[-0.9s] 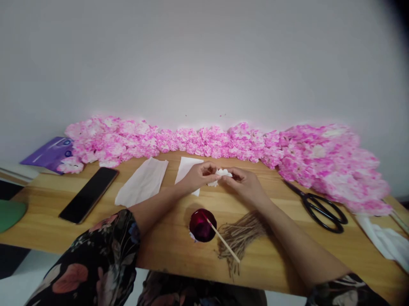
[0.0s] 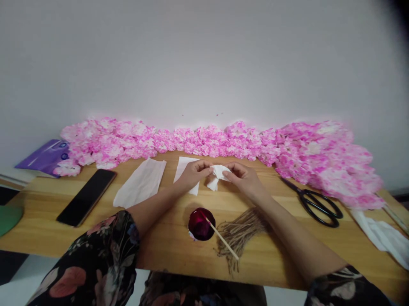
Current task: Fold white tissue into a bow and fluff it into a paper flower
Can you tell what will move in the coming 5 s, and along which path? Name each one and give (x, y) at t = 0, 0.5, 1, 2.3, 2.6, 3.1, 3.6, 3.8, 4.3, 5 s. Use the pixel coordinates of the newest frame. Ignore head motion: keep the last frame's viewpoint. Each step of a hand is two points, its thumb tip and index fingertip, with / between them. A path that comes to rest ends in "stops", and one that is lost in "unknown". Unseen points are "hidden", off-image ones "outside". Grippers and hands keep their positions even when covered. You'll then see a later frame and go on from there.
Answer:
white pleated tissue bow: (217, 175) (220, 171) (221, 171) (222, 169) (223, 171) (223, 176) (225, 172) (224, 173) (223, 173) (217, 169)
left hand: (215, 170)/(213, 171) (219, 176)/(219, 164) (217, 174)/(217, 162) (213, 171)/(211, 168) (216, 174)/(214, 170) (212, 172)/(216, 172) (214, 175)/(218, 172) (212, 176)/(216, 174) (211, 177)/(215, 174) (207, 173)/(209, 172)
right hand: (222, 172)/(221, 171) (227, 167)/(224, 166) (220, 175)/(218, 170) (223, 175)/(222, 176) (222, 175)/(220, 171) (219, 178)/(221, 174) (220, 177)/(221, 173) (220, 177)/(221, 173) (222, 177)/(220, 172) (229, 165)/(224, 171)

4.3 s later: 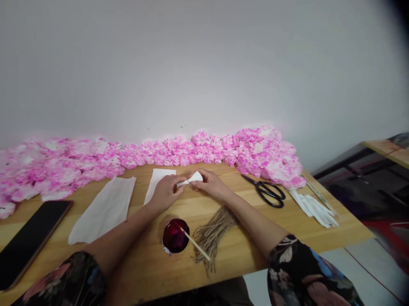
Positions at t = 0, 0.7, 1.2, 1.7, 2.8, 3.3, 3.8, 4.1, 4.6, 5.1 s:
white pleated tissue bow: (193, 178) (187, 176) (188, 179) (185, 173) (187, 174) (188, 174) (187, 178) stops
left hand: (183, 184)/(187, 181) (179, 181)/(180, 180) (181, 183)/(181, 181) (179, 178)/(178, 181) (181, 179)/(179, 183) (188, 182)/(187, 177) (182, 177)/(181, 181) (186, 184)/(188, 187) (185, 181)/(186, 184) (187, 183)/(184, 188)
right hand: (191, 184)/(190, 179) (196, 171)/(194, 176) (194, 174)/(194, 177) (194, 177)/(193, 167) (192, 176)/(195, 179) (190, 182)/(191, 184) (193, 177)/(194, 181) (191, 180)/(190, 179) stops

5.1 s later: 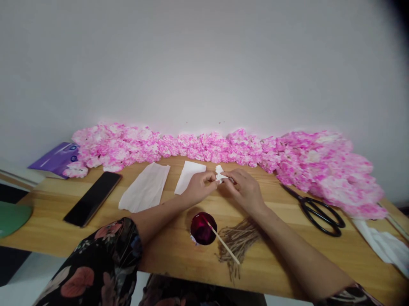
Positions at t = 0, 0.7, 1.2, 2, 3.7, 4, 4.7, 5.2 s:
white pleated tissue bow: (220, 175) (219, 176) (220, 176) (222, 178) (223, 184) (223, 175) (220, 176) (219, 178)
right hand: (226, 179)/(221, 175) (224, 179)/(221, 175) (225, 178)/(220, 177) (227, 173)/(223, 177) (225, 176)/(223, 177) (237, 166)/(228, 171) (228, 173)/(225, 176) (225, 177)/(222, 178)

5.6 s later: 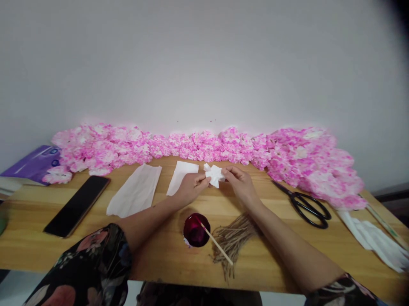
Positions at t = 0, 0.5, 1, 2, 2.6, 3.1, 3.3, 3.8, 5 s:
left hand: (210, 178)/(208, 187) (208, 174)/(208, 184) (211, 179)/(210, 180) (206, 172)/(207, 181) (188, 184)/(189, 187) (195, 185)/(194, 188) (214, 184)/(211, 195) (208, 179)/(206, 185) (212, 180)/(207, 190)
right hand: (222, 170)/(220, 174) (226, 167)/(218, 171) (216, 177)/(214, 176) (225, 171)/(222, 171) (220, 183)/(214, 179) (217, 179)/(214, 177) (216, 180)/(214, 175) (214, 182)/(210, 175) (215, 179)/(211, 170)

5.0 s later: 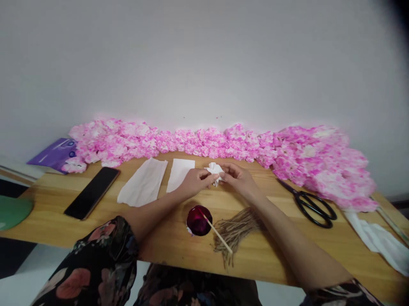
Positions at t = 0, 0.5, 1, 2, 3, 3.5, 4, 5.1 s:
left hand: (217, 175)/(211, 185) (211, 168)/(207, 177) (210, 165)/(208, 177) (216, 175)/(211, 180) (216, 179)/(214, 181) stops
right hand: (219, 174)/(216, 166) (236, 187)/(225, 179) (231, 193)/(230, 193) (221, 178)/(218, 179) (221, 179)/(218, 180) (222, 178)/(220, 179) (245, 162)/(245, 171) (224, 176)/(218, 171)

